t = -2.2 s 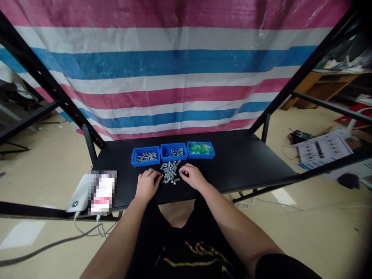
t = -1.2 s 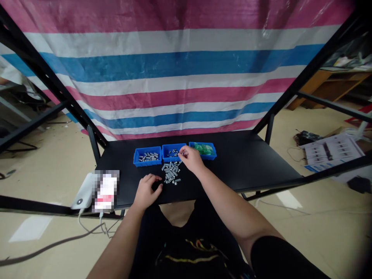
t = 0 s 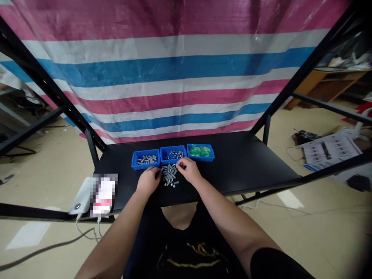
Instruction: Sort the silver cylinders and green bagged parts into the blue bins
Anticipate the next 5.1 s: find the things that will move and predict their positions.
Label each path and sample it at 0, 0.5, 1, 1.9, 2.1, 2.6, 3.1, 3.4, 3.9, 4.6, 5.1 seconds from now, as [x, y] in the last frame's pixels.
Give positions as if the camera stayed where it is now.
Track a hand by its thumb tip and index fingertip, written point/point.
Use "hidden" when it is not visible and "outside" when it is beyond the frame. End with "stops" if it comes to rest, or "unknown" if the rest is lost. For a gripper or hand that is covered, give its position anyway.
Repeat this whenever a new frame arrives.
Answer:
small silver cylinder: hidden hidden hidden [173, 180] [174, 161] hidden hidden hidden hidden hidden hidden
small silver cylinder: hidden hidden hidden hidden hidden [170, 181] [170, 162] hidden hidden hidden hidden
small silver cylinder: hidden hidden hidden hidden hidden hidden hidden [164, 184] [168, 169] hidden hidden
left hand: [160, 172]/[161, 170] [154, 167]/[154, 165] [147, 174]/[149, 173] [159, 180]/[162, 179] stops
right hand: [178, 165]/[178, 166] [181, 174]/[180, 174] [177, 178]/[176, 177] [175, 185]/[175, 184] [174, 164]/[176, 164] [172, 185]/[171, 184] [171, 163]/[171, 163] [166, 187]/[164, 186] [169, 170]/[168, 168] [167, 164]/[166, 164] [168, 186]/[166, 185]

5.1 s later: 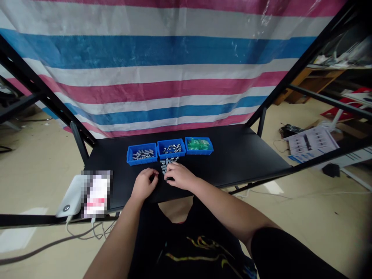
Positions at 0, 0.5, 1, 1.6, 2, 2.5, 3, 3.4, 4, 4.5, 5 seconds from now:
small silver cylinder: [165, 177] [170, 153] hidden hidden hidden hidden hidden hidden hidden hidden hidden
small silver cylinder: hidden hidden hidden [174, 169] [157, 155] hidden hidden hidden hidden hidden hidden
small silver cylinder: hidden hidden hidden [164, 184] [164, 184] [162, 174] [161, 156] hidden hidden hidden hidden
small silver cylinder: hidden hidden hidden hidden hidden hidden hidden hidden [168, 176] [169, 151] hidden
left hand: [156, 176]/[159, 175] [156, 175]/[159, 175] [156, 176]/[159, 175] [158, 177]/[160, 174] [161, 185]/[162, 179] [163, 173]/[163, 173] [158, 158]/[162, 156] [150, 178]/[154, 177] [167, 178]/[169, 177] [168, 154]/[169, 151] [157, 178]/[159, 178]
right hand: [167, 181]/[165, 180] [170, 157]/[168, 157] [174, 172]/[173, 172] [174, 170]/[174, 169] [157, 155]/[157, 154] [182, 163]/[181, 165] [178, 168]/[175, 164] [170, 165]/[170, 164] [175, 159]/[174, 161] [179, 170]/[179, 170] [169, 178]/[171, 174]

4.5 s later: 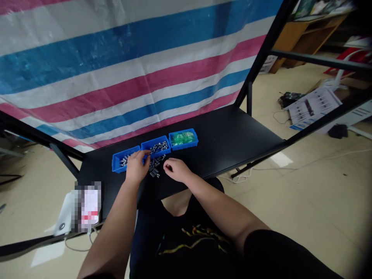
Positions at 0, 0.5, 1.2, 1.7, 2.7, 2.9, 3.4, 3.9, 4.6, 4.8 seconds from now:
small silver cylinder: hidden hidden [158, 167] [160, 152] hidden hidden hidden hidden hidden hidden
small silver cylinder: hidden hidden hidden hidden [158, 168] [154, 151] hidden hidden hidden hidden
silver cylinder: hidden hidden hidden hidden hidden hidden [154, 170] [137, 160] hidden hidden
left hand: [149, 156]/[151, 152] [143, 181]/[146, 180] [143, 183]/[147, 181] [143, 183]/[147, 181] [143, 183]/[147, 182] [143, 183]/[147, 182] [150, 181]/[147, 175] [148, 182]/[147, 178] [134, 164]/[130, 162] [129, 164]/[125, 159]
right hand: [165, 168]/[165, 169] [157, 178]/[158, 174] [161, 170]/[160, 171] [161, 154]/[160, 153] [161, 172]/[158, 171] [155, 156]/[154, 155] [156, 172]/[156, 170] [140, 162]/[140, 162] [158, 167]/[155, 166] [158, 167]/[154, 165]

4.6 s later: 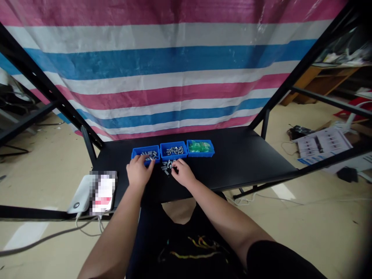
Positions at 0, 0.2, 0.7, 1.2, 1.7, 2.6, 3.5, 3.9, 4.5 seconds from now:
silver cylinder: hidden hidden [172, 171] [154, 155] hidden hidden hidden hidden hidden
left hand: [154, 161]/[150, 159] [149, 160]/[146, 155] [154, 184]/[156, 183] [156, 184]/[156, 182] [166, 176]/[163, 172] [150, 172]/[151, 169] [152, 179]/[155, 178] stops
right hand: [174, 169]/[172, 168] [174, 169]/[171, 167] [173, 173]/[172, 174] [156, 157]/[157, 157] [176, 164]/[176, 166] [178, 165]/[177, 165] [179, 165]/[177, 165] [177, 166]/[175, 168] [182, 158]/[180, 160]

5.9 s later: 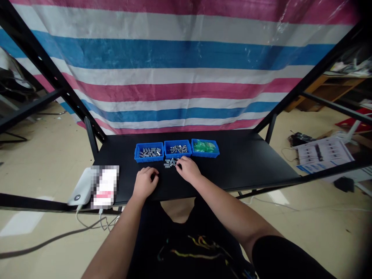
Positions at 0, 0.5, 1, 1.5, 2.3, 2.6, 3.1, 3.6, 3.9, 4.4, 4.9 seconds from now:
small silver cylinder: [177, 164] [180, 152] hidden hidden hidden hidden hidden hidden hidden hidden hidden
small silver cylinder: hidden hidden [177, 162] [181, 152] hidden hidden hidden hidden hidden hidden hidden
silver cylinder: hidden hidden hidden hidden hidden [166, 165] [153, 152] hidden hidden hidden hidden
silver cylinder: hidden hidden hidden hidden hidden hidden [177, 164] [177, 167] [164, 151] hidden hidden
left hand: [156, 176]/[158, 175] [155, 176]/[158, 175] [156, 175]/[158, 175] [156, 175]/[158, 175] [161, 173]/[162, 169] [166, 170]/[167, 166] [154, 152]/[152, 150] [155, 171]/[160, 167] [160, 171]/[162, 167] stops
right hand: [177, 165]/[177, 166] [182, 153]/[180, 152] [178, 165]/[177, 164] [182, 154]/[182, 154] [181, 153]/[181, 149] [181, 164]/[177, 161] [179, 166]/[176, 162] [180, 168]/[177, 166] [168, 155]/[165, 151] [172, 165]/[173, 165] [173, 163]/[174, 164]

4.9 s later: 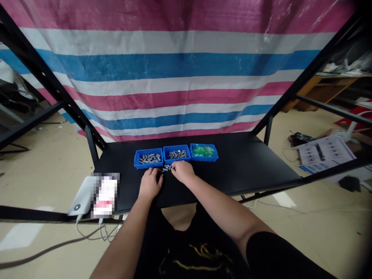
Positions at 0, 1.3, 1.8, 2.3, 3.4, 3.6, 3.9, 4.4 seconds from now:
small silver cylinder: hidden hidden [163, 173] [175, 154] hidden hidden hidden hidden
small silver cylinder: hidden hidden hidden hidden hidden hidden [166, 167] [166, 155]
small silver cylinder: hidden hidden hidden hidden hidden hidden [177, 165] [167, 170]
left hand: [162, 175]/[161, 171] [161, 177]/[161, 172] [155, 177]/[158, 174] [155, 177]/[158, 174] [160, 177]/[163, 171] [164, 176]/[166, 167] [166, 171]/[166, 170] [165, 157]/[167, 156]
right hand: [173, 169]/[174, 169] [165, 158]/[163, 157] [164, 175]/[162, 175] [175, 157]/[174, 155] [170, 160]/[168, 160] [177, 167]/[175, 167] [179, 168]/[177, 168] [170, 172]/[169, 168]

